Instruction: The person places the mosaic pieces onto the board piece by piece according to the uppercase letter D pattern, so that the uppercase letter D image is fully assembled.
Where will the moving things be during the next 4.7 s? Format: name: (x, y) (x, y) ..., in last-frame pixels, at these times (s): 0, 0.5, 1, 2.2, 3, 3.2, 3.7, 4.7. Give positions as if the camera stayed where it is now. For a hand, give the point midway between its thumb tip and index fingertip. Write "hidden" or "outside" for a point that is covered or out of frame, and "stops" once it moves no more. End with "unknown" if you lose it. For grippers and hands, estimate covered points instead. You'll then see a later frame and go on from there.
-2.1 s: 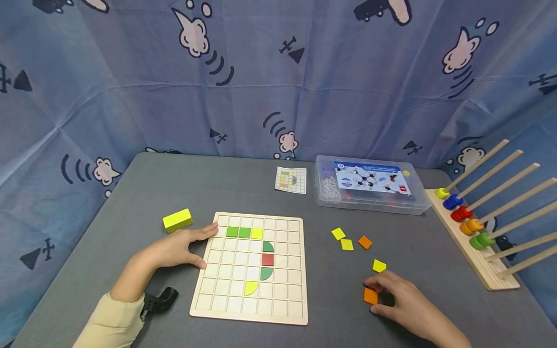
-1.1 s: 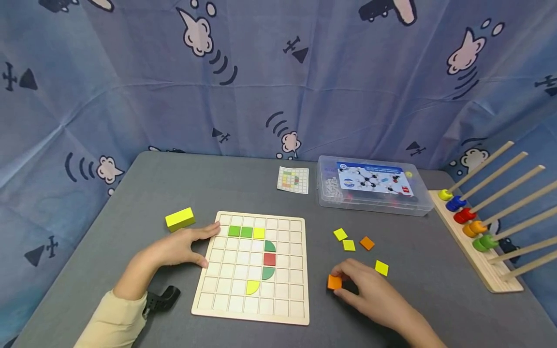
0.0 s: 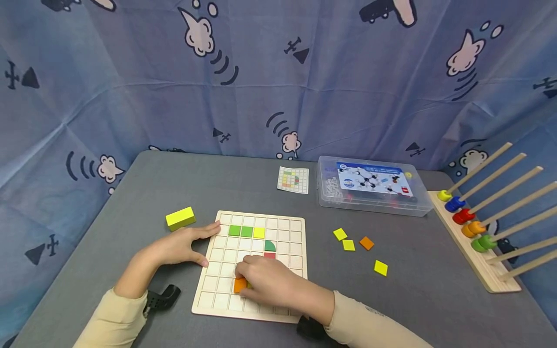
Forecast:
orange square tile: (367, 244) (367, 244) (367, 244) (366, 242) (364, 241) (358, 240) (321, 248) (229, 289)
right hand: (251, 285) (249, 285) (256, 283) (366, 239) (369, 241) (364, 240) (326, 249) (237, 290)

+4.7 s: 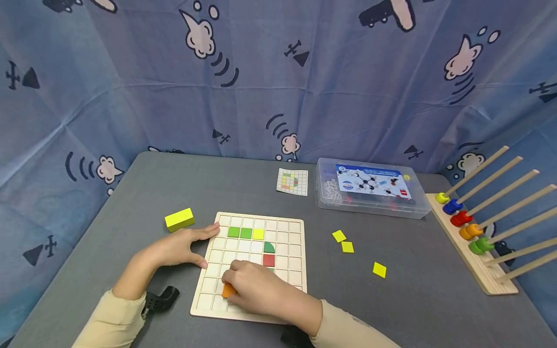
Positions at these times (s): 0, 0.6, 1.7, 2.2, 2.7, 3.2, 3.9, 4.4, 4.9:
yellow square tile: (379, 270) (379, 270) (379, 270) (379, 270) (379, 270) (379, 269) (321, 265) (259, 274) (224, 279)
right hand: (236, 291) (232, 287) (279, 274) (341, 266) (380, 269) (386, 272) (327, 268) (268, 274) (233, 279)

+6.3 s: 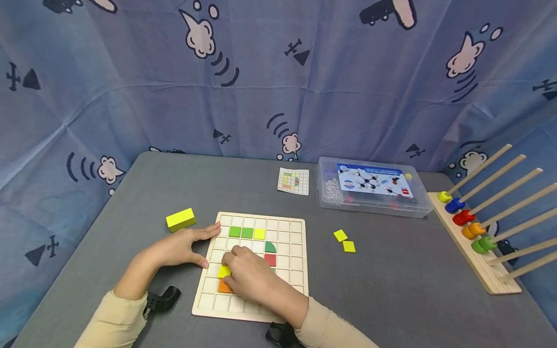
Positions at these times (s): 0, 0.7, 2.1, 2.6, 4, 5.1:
yellow square tile: (349, 246) (349, 246) (349, 246) (349, 246) (297, 251) (230, 255)
right hand: (235, 270) (236, 270) (311, 241) (354, 241) (307, 253) (243, 257)

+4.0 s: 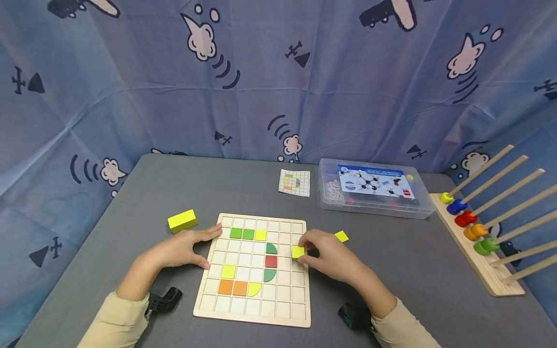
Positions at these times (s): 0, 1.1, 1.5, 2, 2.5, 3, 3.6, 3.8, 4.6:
yellow square tile: (298, 252) (231, 256) stops
yellow square tile: (342, 236) (342, 236) (342, 236) (342, 236) (342, 236) (342, 236) (341, 235) (339, 235) (296, 228)
right hand: (308, 254) (244, 258) (242, 260) (268, 248) (323, 234) (347, 234) (349, 235) (348, 235) (304, 229)

